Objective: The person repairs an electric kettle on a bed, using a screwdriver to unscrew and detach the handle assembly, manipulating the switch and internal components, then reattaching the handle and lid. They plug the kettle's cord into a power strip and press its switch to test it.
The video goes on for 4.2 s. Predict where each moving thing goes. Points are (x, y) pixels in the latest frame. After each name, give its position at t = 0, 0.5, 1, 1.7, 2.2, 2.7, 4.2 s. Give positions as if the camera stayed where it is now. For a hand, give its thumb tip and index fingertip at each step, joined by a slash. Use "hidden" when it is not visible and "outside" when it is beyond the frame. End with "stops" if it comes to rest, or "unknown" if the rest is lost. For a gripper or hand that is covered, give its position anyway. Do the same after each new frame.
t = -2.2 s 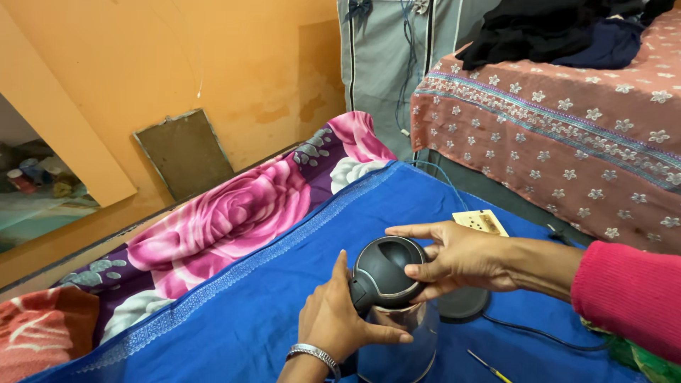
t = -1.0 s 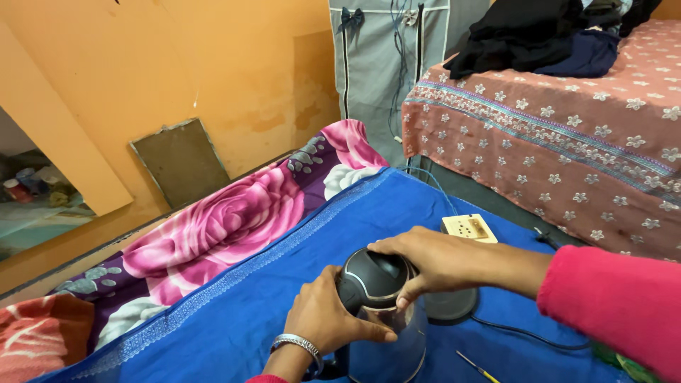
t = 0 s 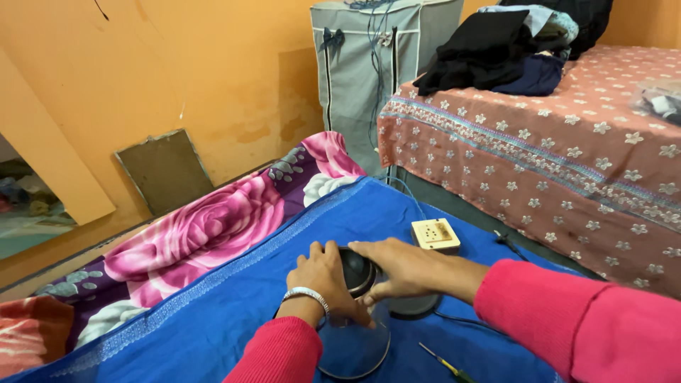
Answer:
steel electric kettle: (353, 328) (352, 313) (364, 282) (422, 251) (422, 250) (407, 255) (321, 249)
black kettle lid: (354, 269) (348, 263) (357, 237) (418, 198) (425, 202) (412, 209) (316, 208)
round black kettle base: (413, 305) (413, 305) (404, 281) (409, 314) (407, 318) (402, 321) (314, 328)
left hand: (369, 327)/(331, 255) (369, 327)/(330, 258) (370, 308)/(316, 241) (429, 250)/(366, 214) (432, 245)/(379, 203) (352, 254)/(349, 265) (269, 254)/(289, 270)
right hand: (369, 307)/(350, 246) (384, 313)/(372, 242) (418, 317)/(411, 256) (414, 300)/(427, 246) (410, 280)/(420, 257) (427, 283)/(438, 262) (365, 251)/(348, 275)

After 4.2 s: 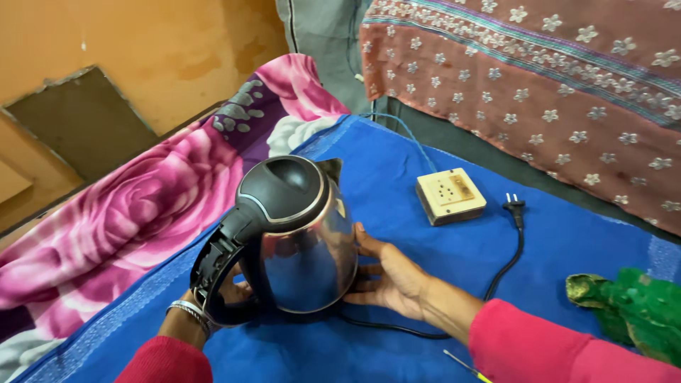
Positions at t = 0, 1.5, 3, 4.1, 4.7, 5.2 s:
steel electric kettle: (298, 243) (280, 248) stops
black kettle lid: (282, 188) (260, 196) stops
round black kettle base: (303, 313) (333, 344) stops
black plug with power cord: (515, 207) (515, 207) (448, 183) (448, 191) stops
left hand: (236, 229)/(265, 245) (316, 319)/(272, 321) (433, 185)/(434, 190) (427, 181)/(421, 189) (414, 184)/(402, 188) (383, 233)/(362, 202)
right hand: (359, 225)/(338, 250) (440, 264)/(443, 245) (450, 190)/(439, 182) (443, 202)/(438, 194) (449, 221)/(446, 189) (455, 227)/(456, 185)

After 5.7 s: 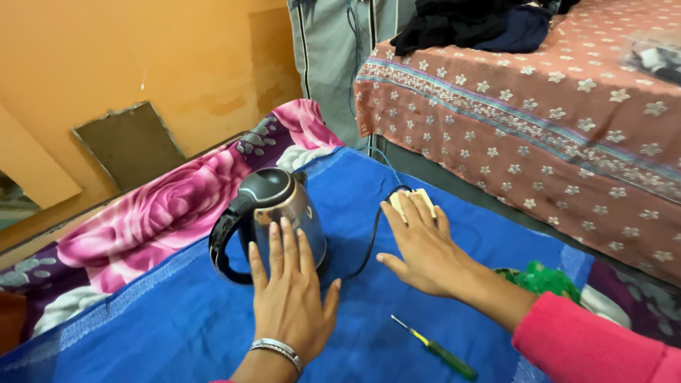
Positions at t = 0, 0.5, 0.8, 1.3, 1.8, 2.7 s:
green and yellow screwdriver: (434, 347) (434, 347) (434, 347) (437, 349) (450, 313) (452, 319)
left hand: (337, 282)/(298, 226) (321, 307)/(271, 250) (333, 319)/(288, 265) (360, 329)/(321, 277) (375, 318)/(340, 267) (348, 287)/(308, 239)
right hand: (382, 260)/(385, 201) (385, 268)/(396, 201) (390, 281)/(403, 214) (430, 353)/(439, 333) (442, 305)/(454, 290) (389, 250)/(406, 193)

